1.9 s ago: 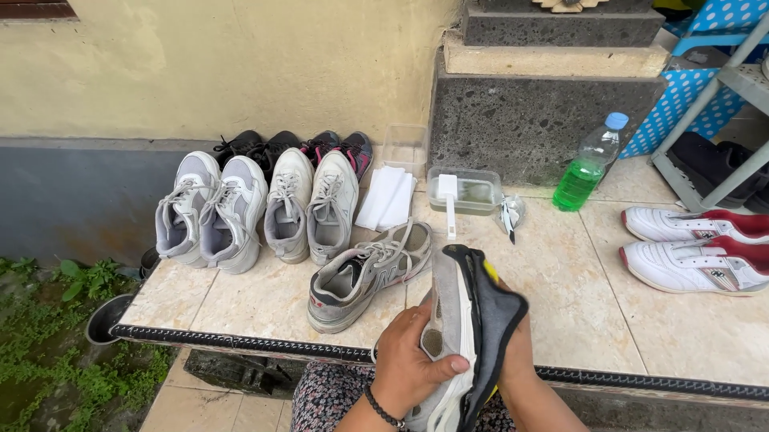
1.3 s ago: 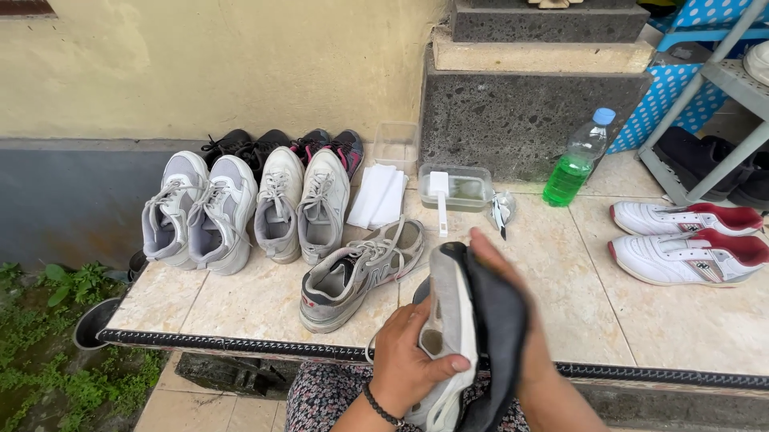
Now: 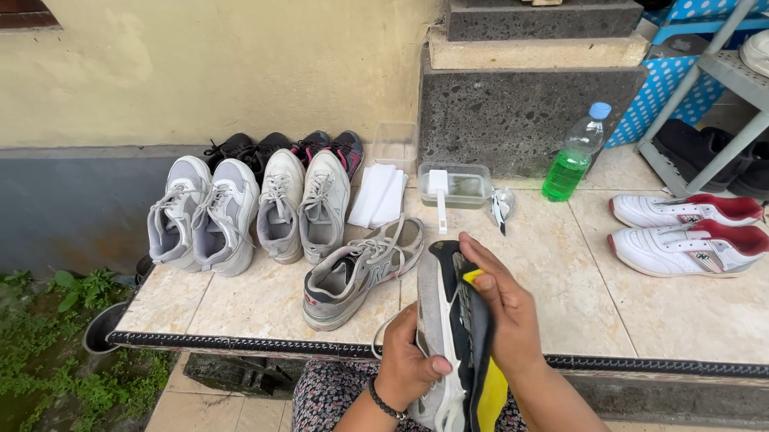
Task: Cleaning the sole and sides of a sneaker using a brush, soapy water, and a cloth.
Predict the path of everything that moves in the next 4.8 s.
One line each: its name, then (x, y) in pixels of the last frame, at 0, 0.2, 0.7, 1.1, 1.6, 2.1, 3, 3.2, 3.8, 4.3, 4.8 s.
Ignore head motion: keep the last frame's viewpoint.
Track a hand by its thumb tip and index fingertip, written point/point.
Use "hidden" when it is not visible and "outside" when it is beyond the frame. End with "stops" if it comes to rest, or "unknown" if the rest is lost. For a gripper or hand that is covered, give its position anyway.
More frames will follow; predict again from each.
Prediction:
grey New Balance sneaker: (442, 336) (432, 329) (399, 306) (382, 300) (449, 286) (447, 297) (481, 332) (470, 334) (467, 333) (431, 306) (419, 302)
yellow and grey cloth: (483, 354) (479, 356) (447, 372) (432, 346) (495, 338) (497, 317) (543, 267) (555, 278) (521, 263) (476, 299) (485, 322)
left hand: (447, 367)/(449, 305) (416, 347)/(430, 294) (357, 316)/(381, 277) (359, 314)/(359, 280) (431, 324)/(406, 261) (420, 334)/(416, 289) (483, 401)/(442, 298) (478, 394)/(438, 297) (463, 378)/(437, 299) (439, 340)/(400, 283) (430, 339)/(387, 283)
right hand: (484, 283)/(474, 250) (474, 294)/(466, 252) (417, 369)/(418, 363) (436, 366)/(441, 301) (497, 316)/(473, 299) (505, 301)/(490, 285) (540, 263)/(551, 242) (515, 270)/(564, 228) (529, 250)/(532, 245) (488, 295)/(481, 291) (484, 316)/(488, 302)

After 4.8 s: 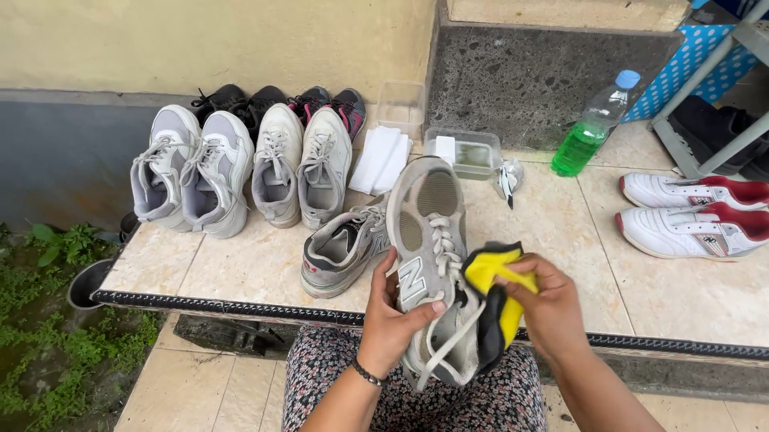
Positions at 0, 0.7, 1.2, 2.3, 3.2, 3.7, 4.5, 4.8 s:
grey New Balance sneaker: (430, 271) (436, 257) (450, 269) (450, 296) (442, 267) (447, 290) (441, 295) (453, 315)
yellow and grey cloth: (496, 294) (467, 303) (498, 313) (481, 278) (478, 319) (501, 288) (543, 284) (508, 290)
left hand: (442, 310)/(396, 249) (450, 332)/(406, 254) (429, 297)/(416, 252) (435, 293)/(428, 258) (405, 251)/(409, 239) (405, 274)/(412, 259) (391, 287)/(394, 275) (407, 303)/(420, 287)
right hand: (495, 288)/(502, 275) (462, 311)/(470, 294) (497, 303)/(517, 290) (481, 278)/(483, 266) (467, 334)/(460, 309) (495, 281)/(498, 288) (585, 265)/(571, 253) (518, 260)/(509, 241)

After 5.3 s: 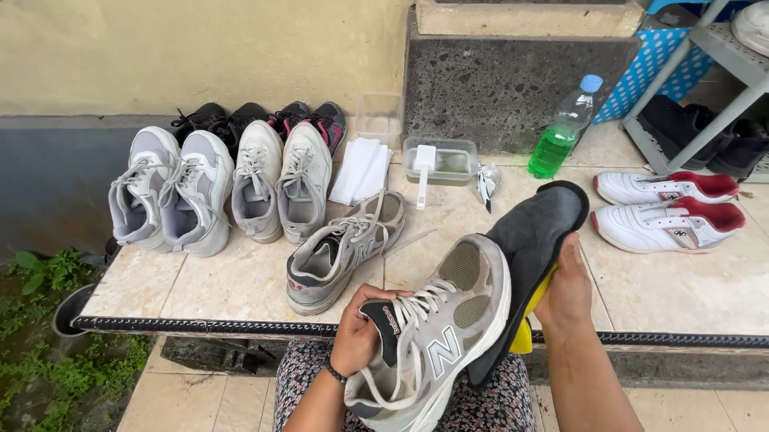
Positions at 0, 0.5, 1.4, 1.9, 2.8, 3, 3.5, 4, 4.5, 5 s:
grey New Balance sneaker: (435, 336) (412, 350) (411, 353) (424, 317) (408, 275) (411, 275) (401, 264) (386, 254) (378, 259) (371, 261)
yellow and grey cloth: (531, 258) (529, 293) (499, 297) (516, 260) (498, 326) (476, 333) (500, 332) (473, 345) (472, 332) (496, 347)
left hand: (388, 312)/(395, 304) (371, 313)/(371, 306) (377, 326)/(375, 307) (374, 300)/(372, 281) (353, 286)/(345, 277) (354, 291)/(346, 281) (352, 293)/(339, 284) (346, 298)/(334, 294) (414, 314)/(372, 258) (373, 315)/(375, 270)
right hand: (557, 237)/(535, 225) (569, 248)/(508, 232) (511, 241)/(482, 255) (567, 236)/(556, 187) (509, 272)/(486, 245) (470, 287)/(454, 288) (480, 279)/(450, 257) (485, 305)/(476, 280) (472, 316)/(470, 289) (409, 335)/(413, 248)

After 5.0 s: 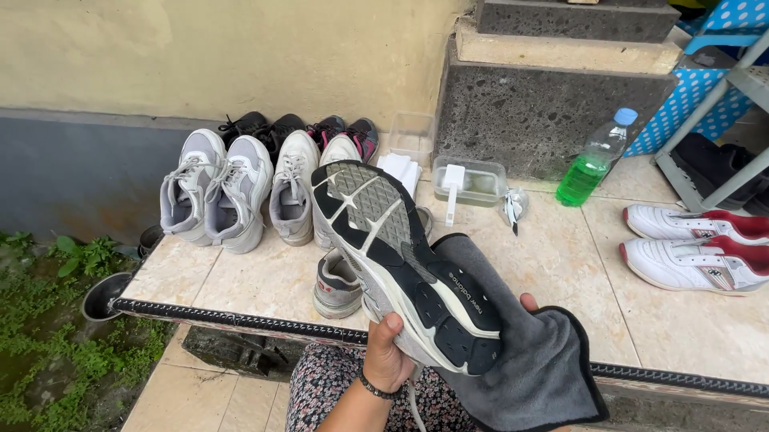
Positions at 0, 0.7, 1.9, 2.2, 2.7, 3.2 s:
grey New Balance sneaker: (402, 266) (438, 295) (412, 284) (401, 279) (418, 262) (459, 259)
yellow and grey cloth: (529, 354) (512, 333) (546, 302) (542, 302) (506, 306) (532, 312)
left hand: (402, 317)/(404, 275) (415, 351)/(426, 301) (388, 343)/(392, 280) (376, 339)/(381, 280) (426, 316)/(386, 268) (406, 280)/(419, 258)
right hand: (441, 336)/(452, 253) (520, 311)/(511, 293) (600, 254)/(588, 257) (597, 253)/(586, 246) (508, 270)/(512, 242) (472, 309)/(498, 262)

